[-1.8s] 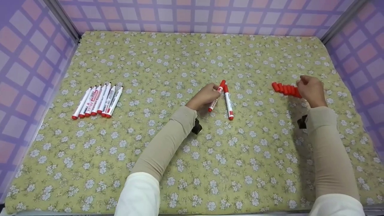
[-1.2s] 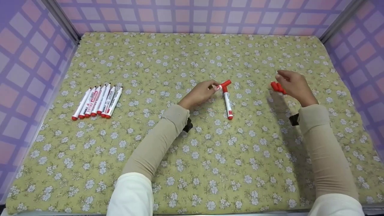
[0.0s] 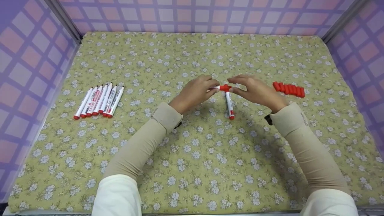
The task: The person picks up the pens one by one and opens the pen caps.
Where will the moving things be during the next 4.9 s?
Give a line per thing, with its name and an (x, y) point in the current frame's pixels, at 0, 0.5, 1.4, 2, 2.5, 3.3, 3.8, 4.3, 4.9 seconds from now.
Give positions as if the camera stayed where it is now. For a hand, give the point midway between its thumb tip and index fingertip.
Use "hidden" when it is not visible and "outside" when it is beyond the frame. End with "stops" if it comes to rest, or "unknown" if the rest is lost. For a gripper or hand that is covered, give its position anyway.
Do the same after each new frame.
white marker pen with red end: (214, 88) (215, 89) (216, 93) (215, 94) (214, 95) stops
red pen cap: (225, 88) (226, 89) (222, 93) (221, 94) hidden hidden hidden hidden (220, 96)
left hand: (217, 87) (219, 88) (218, 93) (218, 94) (216, 94) (216, 94) (213, 99) (212, 100) (214, 97)
right hand: (226, 84) (218, 89) (219, 93) (217, 94) (217, 94) (216, 95) (215, 98) (217, 97) (218, 96)

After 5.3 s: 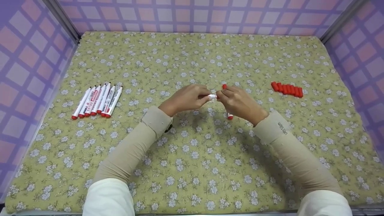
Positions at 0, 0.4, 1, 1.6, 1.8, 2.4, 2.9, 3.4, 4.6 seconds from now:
white marker pen with red end: (210, 96) (206, 95) (185, 91) (163, 86) (156, 84) (135, 87) (123, 98) (120, 100) (120, 101)
red pen cap: (218, 96) (219, 95) (221, 96) (224, 96) (224, 96) (224, 96) (224, 97) (225, 97) (230, 95)
left hand: (210, 97) (205, 95) (189, 91) (167, 84) (158, 82) (135, 85) (126, 89) (122, 92) (125, 85)
right hand: (216, 95) (217, 94) (219, 94) (221, 94) (221, 94) (222, 95) (222, 95) (221, 96) (226, 93)

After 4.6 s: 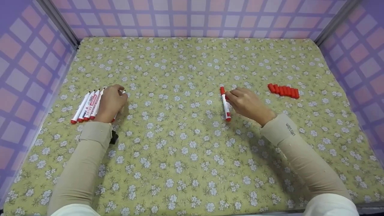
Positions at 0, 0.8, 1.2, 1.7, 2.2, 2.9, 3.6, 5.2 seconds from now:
red pen cap: (227, 97) (248, 85) (260, 81) (273, 83) (288, 83) (301, 90) (301, 94) hidden
left hand: (124, 89) (157, 91) (178, 95) (198, 97) (211, 97) (221, 99) stops
right hand: (224, 95) (243, 83) (254, 78) (269, 78) (284, 78) (298, 84) (299, 89) unknown

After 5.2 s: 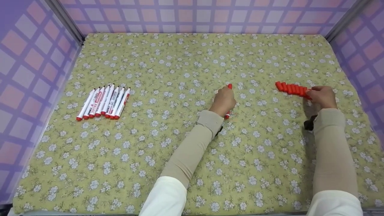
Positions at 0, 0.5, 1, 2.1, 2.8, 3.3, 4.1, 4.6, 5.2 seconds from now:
white marker pen with red end: (228, 110) (227, 107) (227, 104) (222, 93) (219, 97) (217, 97) (216, 101) stops
red pen cap: (230, 86) (230, 87) (233, 85) (233, 89) (230, 97) (228, 97) (223, 101) stops
left hand: (229, 96) (227, 93) (228, 93) (222, 91) (221, 96) (218, 95) (218, 100) stops

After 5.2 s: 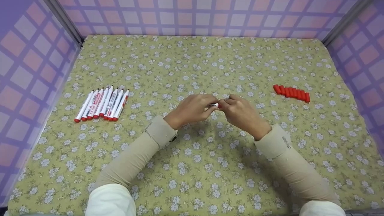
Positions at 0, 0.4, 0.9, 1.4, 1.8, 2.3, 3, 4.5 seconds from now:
white marker pen with red end: (214, 105) (213, 104) (208, 103) (202, 100) (191, 98) (171, 95) (148, 94) (127, 107)
left hand: (217, 105) (215, 104) (210, 102) (202, 99) (190, 95) (171, 92) (147, 91) (127, 100)

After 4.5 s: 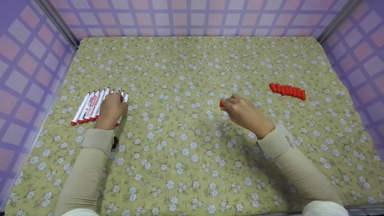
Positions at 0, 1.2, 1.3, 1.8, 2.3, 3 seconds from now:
red pen cap: (221, 104) (240, 89) (244, 87) (262, 81) (285, 77) (303, 85)
left hand: (123, 102) (150, 93) (155, 94) (180, 105) (193, 110) (201, 112)
right hand: (220, 106) (237, 88) (240, 86) (259, 80) (281, 76) (299, 82)

